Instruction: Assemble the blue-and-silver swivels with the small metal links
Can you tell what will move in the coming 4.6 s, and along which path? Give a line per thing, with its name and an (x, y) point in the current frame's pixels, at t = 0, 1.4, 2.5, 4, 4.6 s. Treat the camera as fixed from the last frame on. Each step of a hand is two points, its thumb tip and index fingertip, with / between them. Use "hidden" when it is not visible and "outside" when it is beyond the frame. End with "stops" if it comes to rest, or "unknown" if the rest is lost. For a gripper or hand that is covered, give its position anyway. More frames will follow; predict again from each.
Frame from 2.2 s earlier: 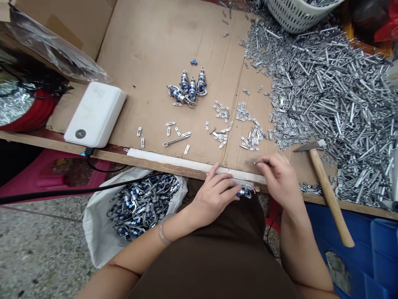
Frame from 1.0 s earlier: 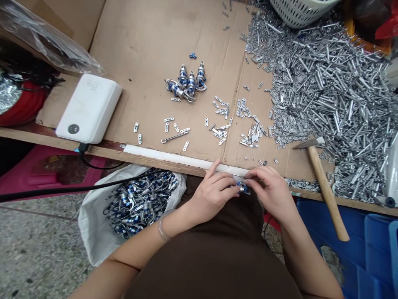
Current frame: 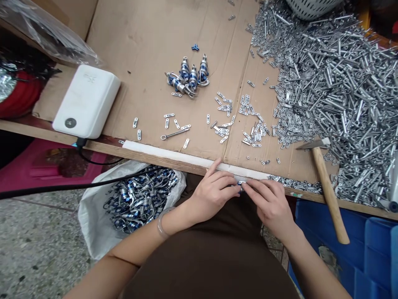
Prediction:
hammer with wooden handle: (325, 183) (330, 198) (326, 184) stops
left hand: (240, 190)/(240, 190) (239, 190)/(243, 188) (241, 195)/(242, 193) (240, 192)/(242, 182) (240, 192)/(242, 182)
right hand: (257, 195)/(241, 187) (317, 166)/(325, 155) (251, 195)/(254, 186) (251, 173)/(254, 171) (246, 145)/(246, 147)

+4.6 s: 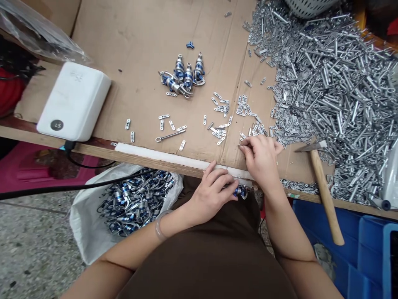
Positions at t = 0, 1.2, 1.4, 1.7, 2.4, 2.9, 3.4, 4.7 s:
hammer with wooden handle: (323, 184) (323, 184) (323, 184) (325, 187) (291, 231) (331, 192) (329, 187) (329, 187)
left hand: (239, 194)/(241, 184) (240, 195)/(238, 190) (240, 195)/(237, 191) (239, 195)/(237, 190) (240, 195)/(237, 191) (238, 194)/(242, 190) (239, 197)/(243, 194) (240, 193)/(240, 193)
right hand: (244, 146)/(244, 148) (243, 184)/(243, 185) (248, 181)/(253, 181) (306, 157)/(317, 153) (260, 205)/(253, 187) (314, 157)/(325, 145) (261, 142)/(260, 144) (255, 195)/(249, 194)

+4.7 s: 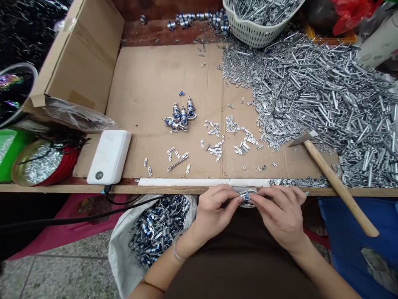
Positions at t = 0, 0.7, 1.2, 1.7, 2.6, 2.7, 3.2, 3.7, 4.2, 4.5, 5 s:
hammer with wooden handle: (331, 176) (331, 176) (331, 176) (331, 176) (330, 176) (324, 191) (303, 232) (333, 185) (328, 175) stops
blue-and-silver swivel: (246, 197) (248, 201) (249, 199) (248, 198) (249, 198) (250, 199) (249, 199) (248, 198) (176, 219) hidden hidden
bunch of blue-and-silver swivels: (180, 115) (180, 115) (180, 115) (180, 115) (180, 115) (180, 115) (180, 115) (180, 115) (180, 115) (180, 115) (186, 123)
left hand: (242, 199)/(243, 200) (243, 202)/(245, 192) (244, 202)/(245, 198) (244, 202)/(245, 199) (244, 202)/(246, 198) (244, 202)/(246, 198) (243, 202)/(244, 199) (243, 200)/(242, 196) (180, 218)/(178, 216) (213, 207)/(214, 199) (197, 120)/(197, 112)
right hand: (258, 199)/(251, 198) (250, 192)/(251, 191) (259, 162)/(257, 163) (253, 189)/(251, 189) (309, 155)/(314, 150) (304, 165)/(303, 160) (270, 213)/(261, 192) (313, 159)/(319, 146) (261, 142)/(260, 143) (257, 139)/(258, 140) (262, 135)/(262, 136)

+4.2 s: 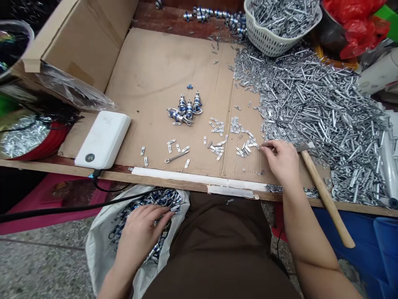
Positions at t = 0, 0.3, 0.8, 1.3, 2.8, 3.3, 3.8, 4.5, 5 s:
blue-and-silver swivel: hidden hidden hidden hidden (240, 192) (244, 200) (241, 198) (243, 204) (243, 202)
bunch of blue-and-silver swivels: (186, 110) (186, 110) (191, 117) (217, 147) (203, 148) stops
left hand: (171, 213)/(169, 211) (210, 205)/(211, 198) (202, 116)/(204, 108) (231, 149)/(226, 145) (234, 200)/(239, 194) (238, 206)/(242, 204) (238, 204)/(241, 204) (240, 211)/(241, 198) (240, 205)/(242, 196)
right hand: (263, 148)/(261, 148) (259, 144)/(260, 145) (264, 141)/(264, 142) (266, 140)/(266, 140) (260, 180)/(258, 179) (253, 208)/(250, 202) (254, 203)/(246, 199) (249, 199)/(245, 201) (270, 125)/(283, 123)

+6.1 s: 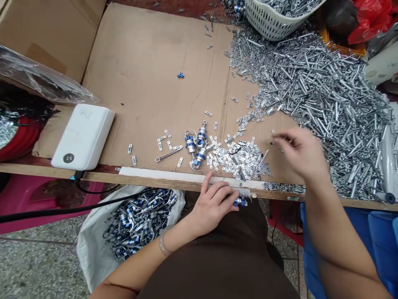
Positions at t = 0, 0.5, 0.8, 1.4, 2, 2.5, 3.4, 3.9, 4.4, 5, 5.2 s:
hammer with wooden handle: (320, 183) (320, 183) (320, 183) (320, 183) (320, 183) (320, 183) (319, 192) (291, 228) (321, 186) stops
right hand: (280, 136)/(275, 133) (259, 169)/(258, 168) (249, 177)/(247, 176) (247, 194)/(242, 191) (251, 196)/(241, 182) (245, 192)/(244, 192) (303, 168)/(305, 158) (263, 215)/(253, 194) (303, 159)/(311, 148) (246, 179)/(244, 180) (247, 204)/(243, 202)

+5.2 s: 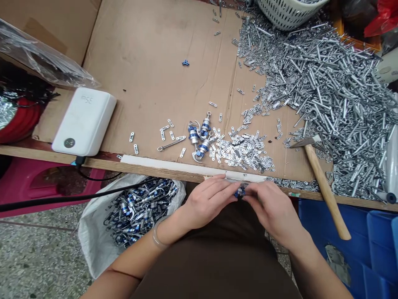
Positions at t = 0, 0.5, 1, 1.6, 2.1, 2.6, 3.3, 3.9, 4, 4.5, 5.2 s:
hammer with wooden handle: (322, 180) (322, 180) (322, 180) (322, 180) (322, 180) (322, 180) (322, 180) (294, 229) (292, 223) (334, 191) (328, 187)
blue-and-silver swivel: (240, 192) (244, 193) (243, 199) (242, 193) (242, 192) (239, 193) (243, 192) stops
left hand: (234, 196)/(243, 187) (238, 195)/(240, 195) (241, 202)/(241, 195) (236, 193)/(239, 187) (237, 195)/(237, 193) (237, 194)/(237, 193) (238, 194)/(236, 193) (239, 195)/(237, 193) (238, 195)/(237, 193) (237, 195)/(241, 194) (235, 195)/(239, 194)
right hand: (249, 197)/(245, 195) (255, 196)/(251, 193) (248, 194)/(247, 196) (249, 174)/(250, 173) (256, 172)/(252, 169) (244, 187)/(245, 187) (302, 163)/(327, 158) (268, 213)/(260, 190) (268, 213)/(261, 189) (316, 162)/(323, 150) (259, 164)/(257, 164)

